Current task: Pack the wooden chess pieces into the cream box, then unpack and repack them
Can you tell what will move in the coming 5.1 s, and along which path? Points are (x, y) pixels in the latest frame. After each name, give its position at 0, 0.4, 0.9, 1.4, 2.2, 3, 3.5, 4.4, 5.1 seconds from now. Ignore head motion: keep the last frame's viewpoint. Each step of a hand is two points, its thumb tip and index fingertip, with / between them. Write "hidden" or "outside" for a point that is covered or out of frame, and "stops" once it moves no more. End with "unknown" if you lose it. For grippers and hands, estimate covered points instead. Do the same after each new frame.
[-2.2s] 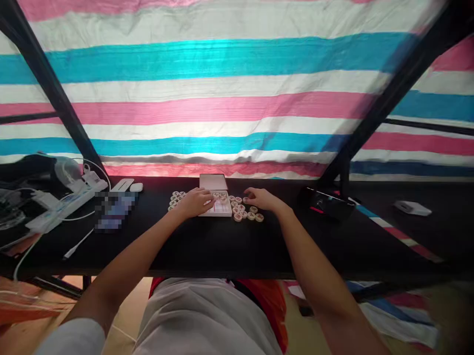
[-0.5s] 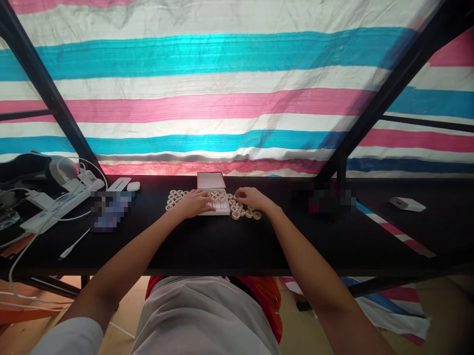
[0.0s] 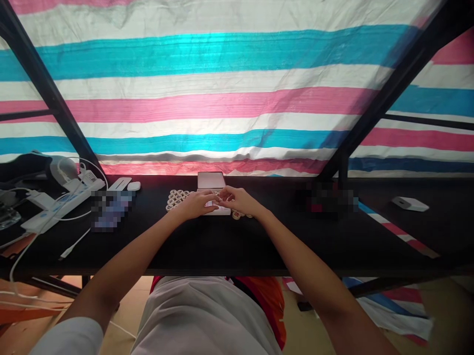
round wooden chess piece: hidden hidden hidden hidden hidden hidden (238, 198) (219, 200) hidden
round wooden chess piece: (233, 202) (233, 202) (233, 202) (233, 200) (218, 200) (216, 197) hidden hidden hidden
left hand: (218, 206)/(220, 202) (211, 200)/(211, 202) (209, 202)/(208, 202) (208, 201)/(210, 198) (218, 208)/(218, 205) (208, 200)/(206, 202) (215, 207)/(210, 207) (218, 208)/(216, 207) (220, 210)/(221, 207)
right hand: (220, 203)/(221, 199) (226, 196)/(225, 196) (234, 202)/(234, 200) (234, 201)/(233, 202) (218, 207)/(219, 202) (234, 197)/(229, 197) (236, 198)/(235, 198) (220, 208)/(219, 203) (234, 196)/(230, 195)

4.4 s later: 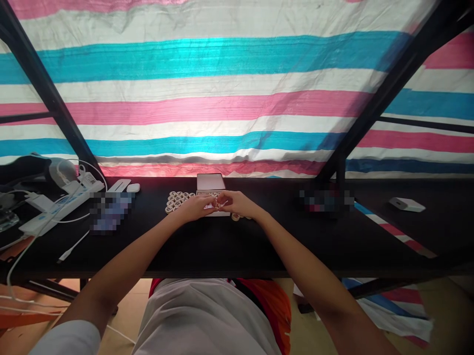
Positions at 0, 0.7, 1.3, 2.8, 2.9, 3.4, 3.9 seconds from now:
left hand: (217, 209)/(215, 208) (220, 211)/(220, 208) (219, 216)/(220, 212) (223, 222)/(226, 211) (222, 222)/(225, 211) (218, 216)/(219, 215) (217, 216)/(218, 216)
right hand: (219, 209)/(218, 204) (233, 197)/(229, 196) (234, 202)/(226, 203) stops

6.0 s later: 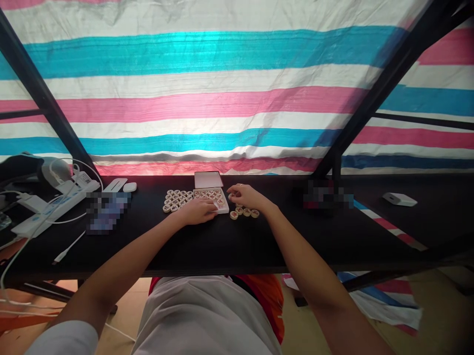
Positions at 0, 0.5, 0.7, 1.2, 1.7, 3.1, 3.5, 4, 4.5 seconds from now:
round wooden chess piece: hidden hidden hidden hidden hidden hidden (239, 200) (239, 199) (233, 193)
round wooden chess piece: (231, 196) (219, 195) (218, 197) (216, 201) (217, 205) hidden hidden hidden hidden
left hand: (216, 214)/(216, 214) (219, 207)/(218, 203) (219, 206)/(218, 202) (216, 207)/(219, 198) (203, 200)/(202, 197) (214, 207)/(212, 207) (216, 208)/(213, 208) (217, 210)/(214, 211) (214, 205)/(213, 206)
right hand: (231, 198)/(227, 195) (219, 201)/(218, 198) (217, 202)/(216, 198) (217, 203)/(214, 198) (222, 200)/(219, 199) (235, 205)/(233, 198) (236, 203)/(235, 199) (239, 203)/(237, 199) (233, 197)/(227, 190)

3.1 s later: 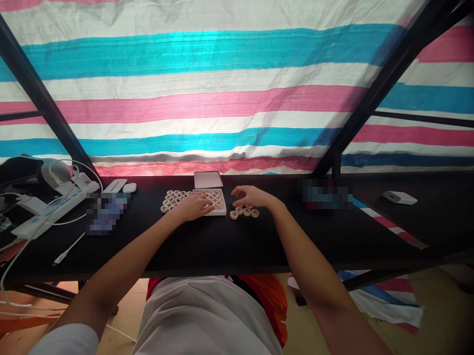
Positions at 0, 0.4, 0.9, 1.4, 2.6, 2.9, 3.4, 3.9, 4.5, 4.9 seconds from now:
round wooden chess piece: hidden (239, 200) (239, 199) (233, 192) (216, 195) (215, 197) (211, 200) (207, 200) hidden hidden
left hand: (214, 207)/(212, 207) (216, 207)/(213, 208) (217, 210)/(214, 211) (214, 205)/(213, 206) (218, 203)/(214, 208) (214, 195)/(215, 201) (213, 200)/(208, 203) (208, 199)/(203, 202) stops
right hand: (235, 205)/(233, 198) (236, 203)/(235, 199) (239, 203)/(237, 198) (233, 197)/(227, 190) (218, 202)/(214, 193) (216, 202)/(212, 194) (223, 198)/(224, 193) (223, 193)/(222, 195) (223, 198)/(219, 198) (223, 198)/(219, 199)

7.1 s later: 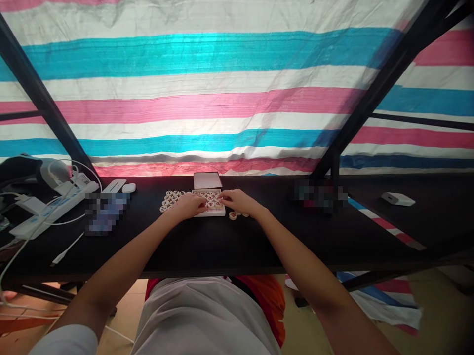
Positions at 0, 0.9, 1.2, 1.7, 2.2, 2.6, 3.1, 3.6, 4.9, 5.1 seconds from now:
round wooden chess piece: hidden (248, 206) (247, 205) (242, 192) (217, 198) (216, 201) (212, 202) (210, 207) stops
left hand: (206, 207)/(201, 210) (214, 212)/(211, 214) (213, 213)/(211, 215) (214, 210)/(213, 210) (217, 209)/(216, 206) (216, 205)/(217, 200) (208, 203)/(209, 201) (197, 206)/(195, 205) (201, 205)/(200, 208) (200, 205)/(200, 208)
right hand: (221, 201)/(217, 200) (232, 196)/(229, 192) (244, 210)/(239, 202) (240, 197)/(238, 192) (219, 206)/(214, 197) (215, 204)/(213, 196) (219, 202)/(212, 192) (229, 203)/(226, 198) (233, 218)/(226, 203) (231, 214)/(228, 205)

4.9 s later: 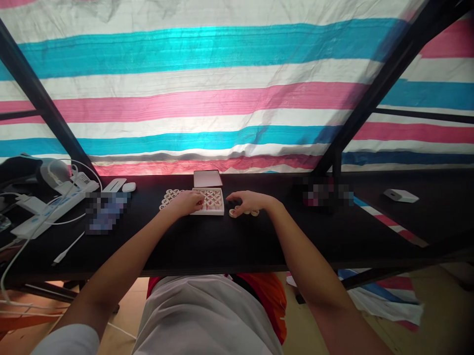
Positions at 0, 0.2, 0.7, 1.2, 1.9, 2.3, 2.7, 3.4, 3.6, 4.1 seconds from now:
round wooden chess piece: (233, 213) (231, 210) (226, 195) (219, 204) stops
right hand: (234, 216)/(226, 202) (232, 212)/(228, 203) (225, 200)/(223, 196) (222, 210)/(218, 209) (219, 207)/(219, 210) (233, 200)/(231, 197) (236, 206)/(235, 204) (237, 206)/(234, 202) stops

